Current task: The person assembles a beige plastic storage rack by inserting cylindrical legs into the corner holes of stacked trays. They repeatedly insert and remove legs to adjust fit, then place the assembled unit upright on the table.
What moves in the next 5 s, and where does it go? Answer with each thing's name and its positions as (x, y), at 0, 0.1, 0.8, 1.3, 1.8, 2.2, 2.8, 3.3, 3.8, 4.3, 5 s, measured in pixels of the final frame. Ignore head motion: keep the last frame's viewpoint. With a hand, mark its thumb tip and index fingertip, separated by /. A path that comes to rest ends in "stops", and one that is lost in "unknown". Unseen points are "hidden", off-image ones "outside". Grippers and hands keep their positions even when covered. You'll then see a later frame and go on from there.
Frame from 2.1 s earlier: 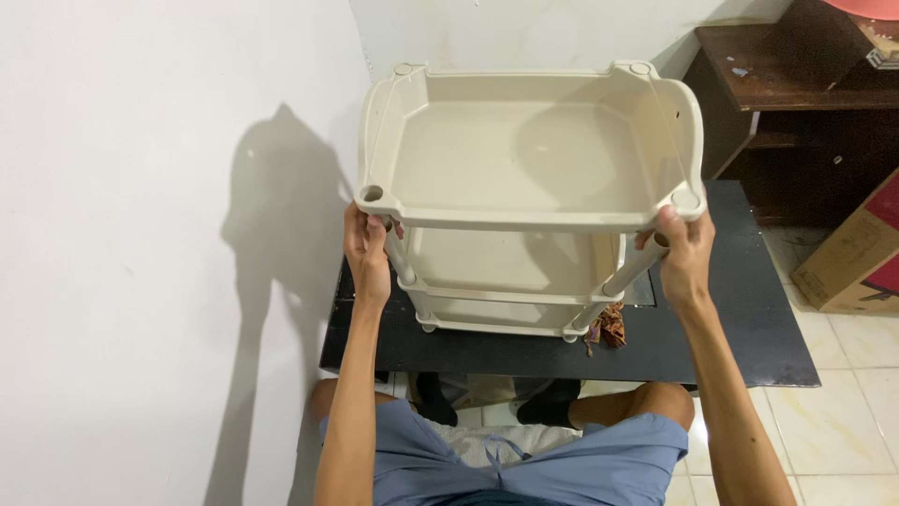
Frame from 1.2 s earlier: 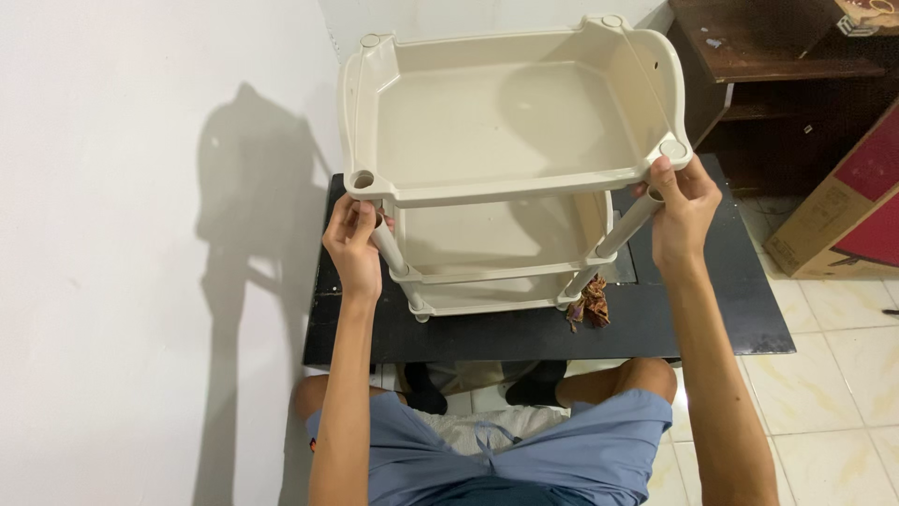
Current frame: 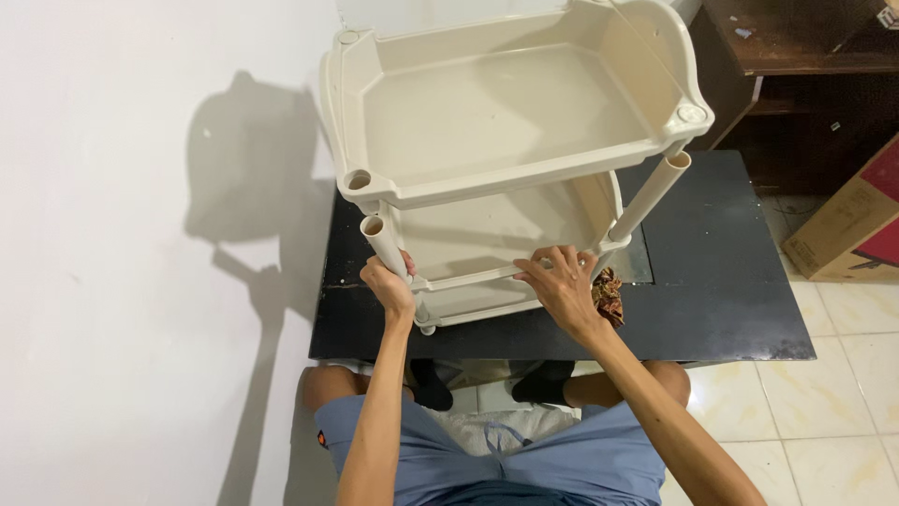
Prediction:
beige plastic tray: (513, 107) (512, 107) (512, 106) (547, 108) (507, 103) (512, 111) (546, 118) (547, 114) (545, 120) (540, 124) (591, 123)
beige tiered storage rack: (503, 236) (501, 237) (518, 231) (498, 245) (509, 253) (468, 227) (500, 237) (517, 241) (522, 253) (517, 253) (561, 248)
beige cylindrical leg: hidden hidden hidden hidden hidden (371, 141) (395, 164) (405, 220) (405, 243) (404, 248) hidden
beige cylindrical leg: hidden hidden (377, 155) (410, 181) (439, 255) (530, 253) (595, 261) (645, 236) (650, 248) (648, 245) (695, 237)
left hand: (381, 253)/(409, 267) (380, 256)/(408, 270) (466, 265)/(488, 269) (418, 195)/(381, 182) (445, 236)/(439, 222) (547, 256)/(532, 237) (379, 184)/(370, 171) (385, 184)/(387, 163) (373, 204)/(390, 200) (370, 174)/(377, 176) (435, 174)/(438, 180)
right hand: (517, 279)/(518, 264) (517, 281)/(517, 265) (564, 242)/(558, 225) (526, 290)/(552, 260) (577, 225)/(581, 212) (581, 222)/(582, 207) (631, 240)/(585, 249) (698, 205)/(654, 201) (711, 198)/(688, 201) (740, 168)/(720, 184) (799, 181)/(762, 187)

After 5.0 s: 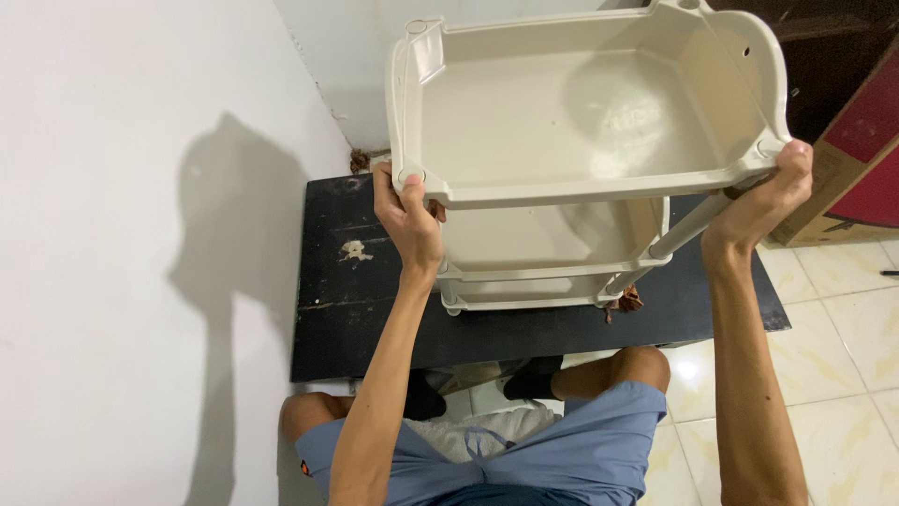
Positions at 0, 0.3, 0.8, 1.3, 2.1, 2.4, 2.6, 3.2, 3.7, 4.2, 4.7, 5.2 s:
beige plastic tray: (579, 110) (581, 96) (516, 85) (330, 136) (342, 224) (350, 243) (350, 246) (347, 237) stops
beige tiered storage rack: (551, 242) (551, 233) (556, 202) (556, 202) (556, 202) (556, 202) (556, 202) (556, 202) (559, 197) (546, 198) (543, 206) (547, 188)
beige cylindrical leg: hidden hidden hidden (456, 219) (456, 219) (456, 219) (456, 219) (456, 219) (442, 220) (426, 233) (425, 240) (432, 224)
beige cylindrical leg: (691, 225) (690, 219) (682, 230) (682, 230) (682, 230) (682, 230) (682, 230) (682, 230) (730, 207) (721, 205) (708, 217) (708, 192)
left hand: (414, 175)/(417, 180) (420, 171)/(421, 168) (300, 145)/(300, 138) (223, 259)/(223, 219) (316, 300)/(289, 306) (330, 309)/(309, 317) (333, 310)/(310, 318) (335, 296)/(321, 288) (465, 234)/(458, 214) (449, 239)/(444, 241) (445, 254)/(423, 233) (438, 261)/(429, 232)
right hand: (796, 161)/(756, 168) (790, 149)/(761, 150) (759, 81)/(723, 86) (441, 104)/(485, 51) (399, 259)/(406, 228) (402, 270)/(411, 242) (403, 271)/(414, 244) (380, 267)/(375, 247) (564, 234)/(558, 229) (550, 247)/(563, 259) (502, 249)/(499, 252) (402, 224)/(418, 242)

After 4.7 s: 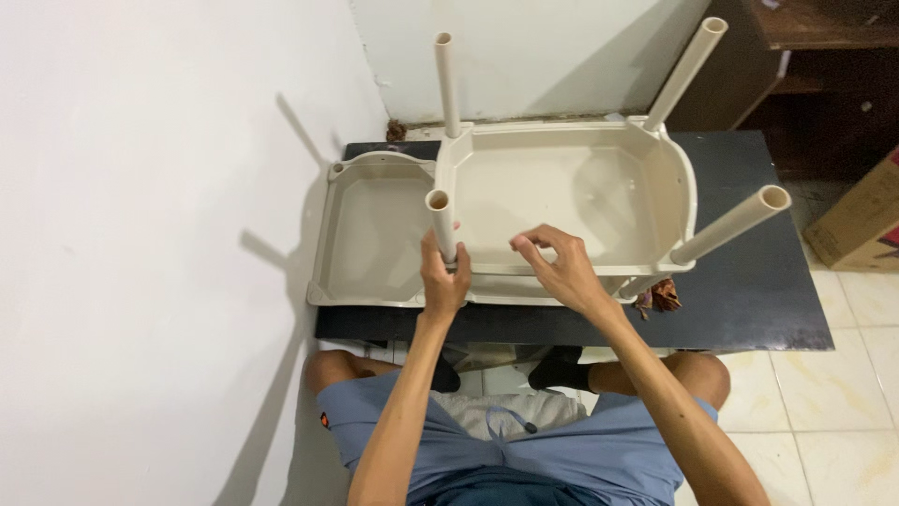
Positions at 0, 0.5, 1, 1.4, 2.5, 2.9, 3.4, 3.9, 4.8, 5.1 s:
beige tiered storage rack: (565, 201) (571, 183) stops
beige cylindrical leg: (730, 226) (728, 201) stops
left hand: (463, 244)/(442, 222) (455, 251)/(449, 221) (454, 251)/(446, 221) (454, 252)/(448, 223) (443, 225)/(455, 225) (438, 224)/(447, 222) (443, 226)/(454, 240) (443, 223)/(458, 231) stops
right hand: (518, 243)/(516, 245) (421, 213)/(435, 231) (422, 212)/(438, 225) (421, 213)/(439, 226) (423, 211)/(437, 227) (421, 215)/(427, 222) (424, 220)/(437, 232) (427, 214)/(436, 234) (434, 222)/(436, 236) (430, 227)/(443, 238)

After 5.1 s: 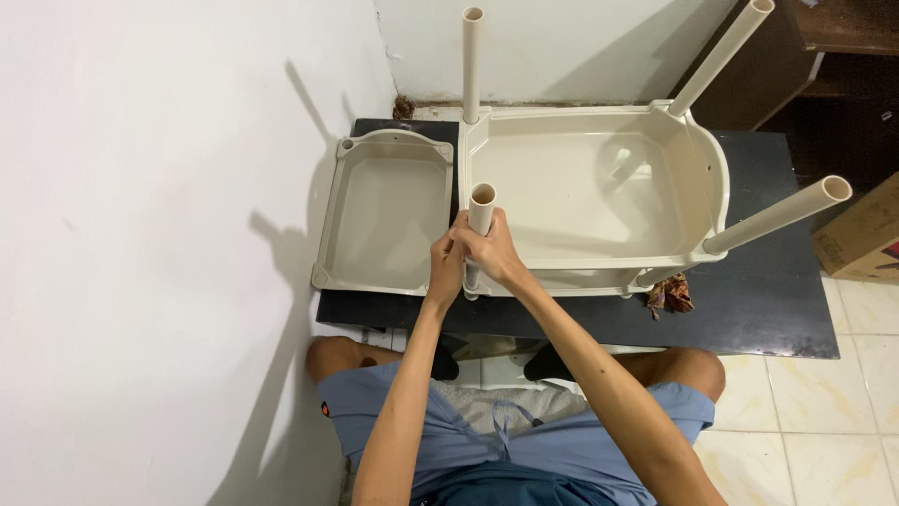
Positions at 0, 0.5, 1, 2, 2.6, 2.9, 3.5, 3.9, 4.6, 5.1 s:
beige cylindrical leg: (479, 222) (479, 218) (472, 217) (471, 220) (475, 219) (482, 222) (478, 218) (481, 221) (485, 205) (545, 220)
left hand: (463, 230)/(479, 234) (464, 228)/(478, 234) (461, 224)/(475, 240) (456, 231)/(470, 237) (462, 229)/(476, 239) (466, 227)/(481, 237) (464, 227)/(477, 235) (465, 225)/(479, 214) (466, 230)/(481, 229) (471, 217)/(459, 197)
right hand: (453, 230)/(466, 242) (457, 218)/(464, 238) (449, 218)/(457, 229) (452, 222)/(453, 228) (449, 219)/(453, 233) (456, 216)/(464, 239) (448, 220)/(460, 238) (455, 219)/(459, 238) (456, 218)/(477, 234) (518, 229)/(525, 238)

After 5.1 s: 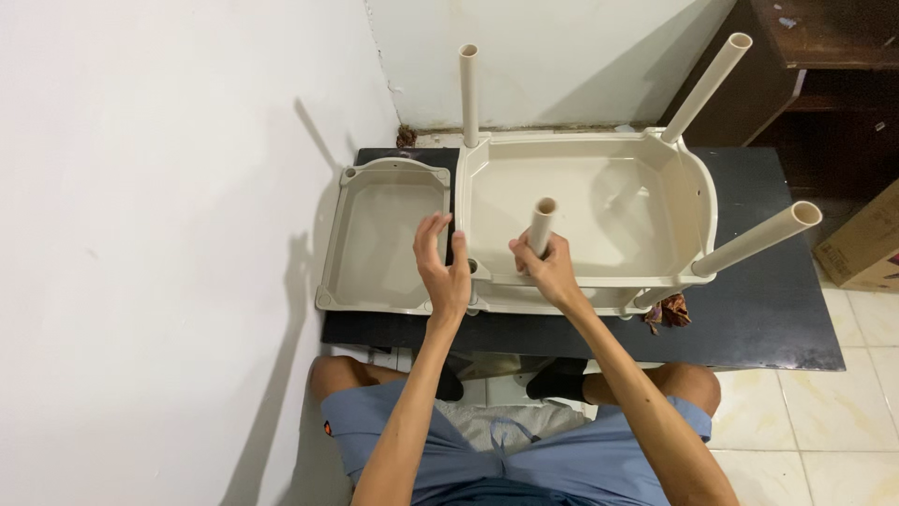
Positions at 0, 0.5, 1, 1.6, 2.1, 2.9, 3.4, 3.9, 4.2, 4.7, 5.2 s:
beige tiered storage rack: (584, 211) (584, 211) (584, 211) (584, 211) (584, 211) (584, 211) (593, 213) (562, 204) stops
beige cylindrical leg: (538, 235) (480, 214) (363, 240) (371, 259) (407, 183) stops
beige cylindrical leg: (756, 240) (756, 240) (756, 240) (756, 240) (756, 240) (756, 240) (756, 240) (735, 236) (727, 244) (732, 244) (735, 238)
left hand: (465, 233)/(454, 214) (437, 195)/(440, 174) (294, 238)/(295, 221) (331, 262)/(335, 258) (356, 266)/(347, 266) (415, 212)/(419, 200) (613, 287)/(604, 270) (646, 276)/(640, 273) (687, 279)/(671, 270) (685, 287)/(672, 278) (675, 279)/(673, 264)
right hand: (512, 243)/(519, 252) (505, 242)/(508, 234) (430, 255)/(426, 242) (416, 272)/(420, 257) (416, 277)/(420, 259) (472, 223)/(464, 205) (702, 250)/(703, 244) (700, 224)/(700, 254) (687, 236)/(688, 258) (685, 243)/(700, 265) (721, 210)/(714, 244)

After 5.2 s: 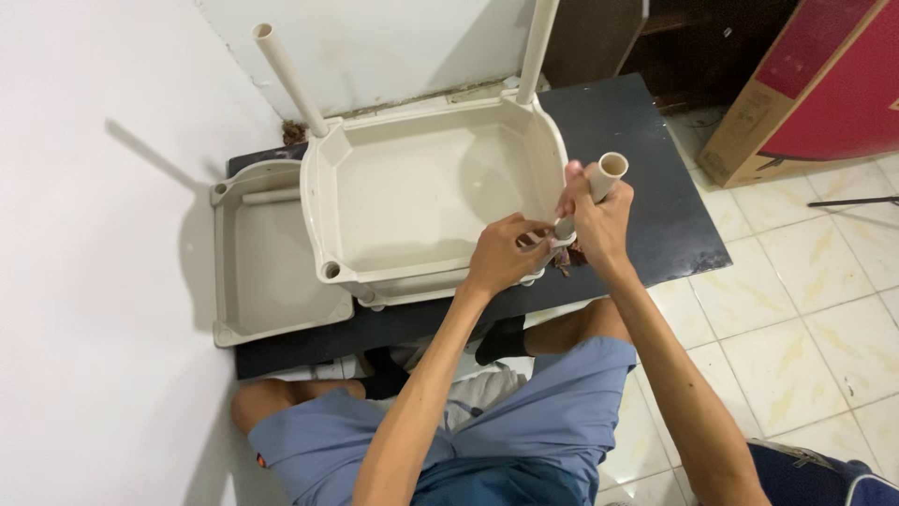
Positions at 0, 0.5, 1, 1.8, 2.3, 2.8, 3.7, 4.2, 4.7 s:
beige cylindrical leg: (591, 193) (604, 196) (601, 198) (592, 192) (593, 195) (596, 190) (601, 203) (605, 206) (595, 194)
left hand: (552, 242)/(550, 226) (559, 240)/(563, 219) (555, 231)/(557, 220) (548, 233)/(548, 224) (553, 238)/(555, 221) (552, 236)/(554, 230) (558, 240)/(561, 228) (561, 247)/(565, 239) (561, 236)/(562, 218)
right hand: (573, 168)/(574, 203) (574, 188)/(589, 209) (567, 188)/(565, 215) (555, 192)/(561, 212) (561, 186)/(575, 212) (564, 180)/(569, 210) (572, 187)/(573, 215) (566, 206)/(582, 228) (566, 189)/(565, 209)

